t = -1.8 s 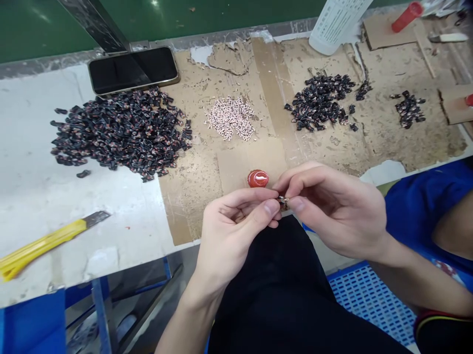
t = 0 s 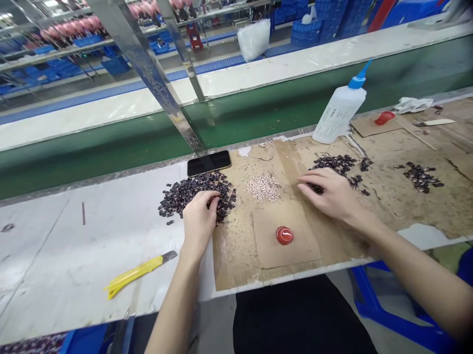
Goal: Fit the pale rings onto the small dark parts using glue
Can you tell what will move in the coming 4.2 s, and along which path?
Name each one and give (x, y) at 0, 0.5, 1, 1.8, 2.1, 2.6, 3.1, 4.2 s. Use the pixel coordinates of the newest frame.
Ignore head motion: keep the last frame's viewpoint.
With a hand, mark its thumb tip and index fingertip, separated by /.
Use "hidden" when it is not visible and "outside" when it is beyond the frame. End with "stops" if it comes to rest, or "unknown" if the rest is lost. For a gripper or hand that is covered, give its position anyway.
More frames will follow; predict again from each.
small dark part: hidden (209, 205) (226, 205) hidden hidden hidden hidden (264, 237)
small pale ring piece: hidden hidden (277, 183) (291, 213) (290, 216) (290, 232) (297, 241) (292, 236)
left hand: (217, 199)/(221, 197) (208, 200)/(203, 201) (224, 206)/(223, 206) (293, 216)/(292, 219) (294, 220)/(293, 223) (290, 233)/(293, 235) (288, 245)/(291, 245) (264, 239)/(267, 234)
right hand: (300, 186)/(296, 183) (269, 190)/(264, 196) (276, 183)/(275, 183) (290, 211)/(298, 209) (291, 216)/(296, 215) (293, 236)/(290, 235) (300, 244)/(296, 242) (298, 239)/(293, 238)

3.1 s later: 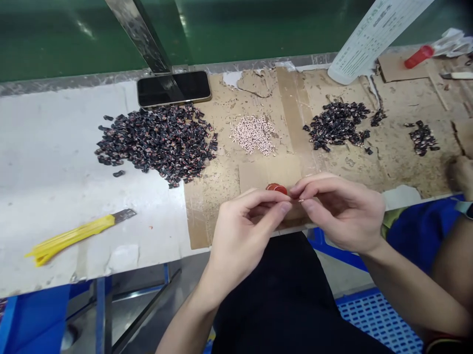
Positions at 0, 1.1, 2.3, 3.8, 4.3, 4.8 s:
small dark part: hidden (256, 195) (301, 210) (337, 213) (327, 200) hidden
small pale ring piece: (301, 201) (290, 194) (307, 210) hidden hidden hidden
left hand: (289, 205)/(293, 205) (256, 197)/(260, 191) (301, 210)/(296, 203) (331, 216)/(315, 243) (321, 207)/(297, 218) (329, 197)/(298, 186)
right hand: (302, 203)/(301, 202) (295, 197)/(292, 197) (309, 215)/(310, 215) (339, 212)/(336, 205) (315, 211)/(334, 198) (319, 203)/(327, 204)

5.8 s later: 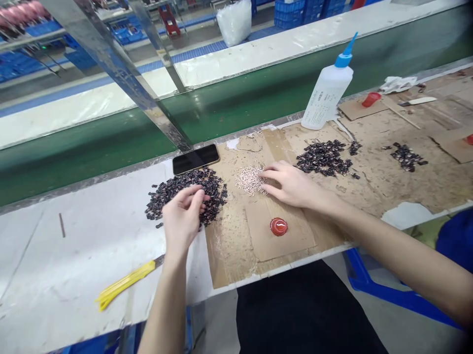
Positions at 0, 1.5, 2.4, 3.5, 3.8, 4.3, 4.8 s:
small dark part: hidden hidden hidden (264, 229) (257, 233) (252, 229) (251, 229)
small pale ring piece: hidden (275, 206) (276, 211) (291, 222) (293, 226) (284, 227) (283, 227)
left hand: (204, 189)/(203, 188) (273, 216)/(277, 212) (269, 219)/(277, 215) (272, 233)/(263, 217) (263, 235)/(254, 224) (255, 236)/(249, 229) (251, 235)/(249, 229)
right hand: (263, 185)/(259, 179) (276, 207)/(274, 203) (278, 215)/(280, 205) (290, 221)/(291, 226) (295, 227)/(294, 228) (290, 230)/(286, 230) (289, 230)/(284, 229)

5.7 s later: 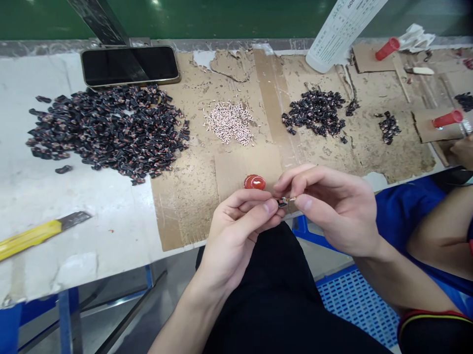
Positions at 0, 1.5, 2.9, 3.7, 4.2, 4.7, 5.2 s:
small dark part: (282, 203) (287, 187) hidden hidden hidden hidden hidden
small pale ring piece: (292, 200) (294, 180) hidden hidden hidden hidden hidden
small dark part: hidden hidden (148, 146) (242, 150) (235, 155) (235, 158) (244, 163)
small pale ring piece: hidden hidden hidden (257, 158) (248, 156) (256, 161) (253, 169)
left hand: (281, 204)/(271, 197) (275, 188)/(261, 174) (144, 146)/(156, 151) (239, 161)/(247, 153) (239, 162)/(239, 161) (233, 161)/(240, 167) (248, 172)/(250, 160)
right hand: (291, 197)/(295, 205) (296, 182)/(295, 176) unknown

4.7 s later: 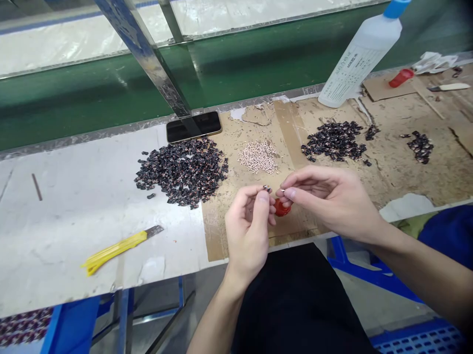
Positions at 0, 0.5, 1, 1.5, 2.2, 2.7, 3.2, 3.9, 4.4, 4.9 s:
small dark part: (267, 189) (274, 191) (275, 192) (285, 195) (259, 207) (258, 209) (304, 217) (303, 220) (303, 214) hidden
small pale ring piece: (282, 191) (281, 196) (281, 193) (293, 204) (293, 208) (288, 209) (312, 216) (306, 220) hidden hidden
left hand: (266, 191)/(270, 194) (277, 198)/(277, 190) (277, 198)/(277, 188) (289, 198)/(288, 196) (260, 210)/(262, 213) (259, 212)/(262, 216) (301, 221)/(307, 226) (299, 222)/(307, 229) (307, 217)/(308, 227) (232, 181)/(232, 168)
right hand: (283, 195)/(283, 193) (286, 201)/(282, 189) (289, 199)/(281, 192) (293, 208)/(292, 206) (298, 210)/(297, 209) (295, 210)/(291, 209) (310, 216)/(312, 219) (306, 222)/(305, 223) (308, 221)/(309, 214) unknown

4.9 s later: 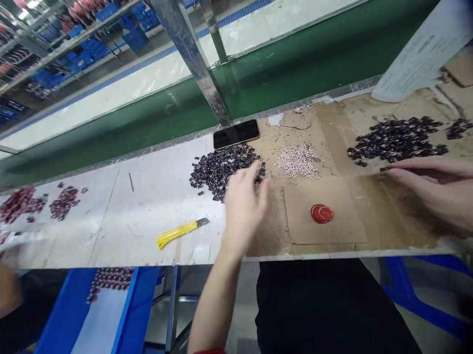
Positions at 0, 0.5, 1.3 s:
left hand: (271, 184)/(270, 172) (241, 180)/(242, 180) (291, 194)/(292, 190)

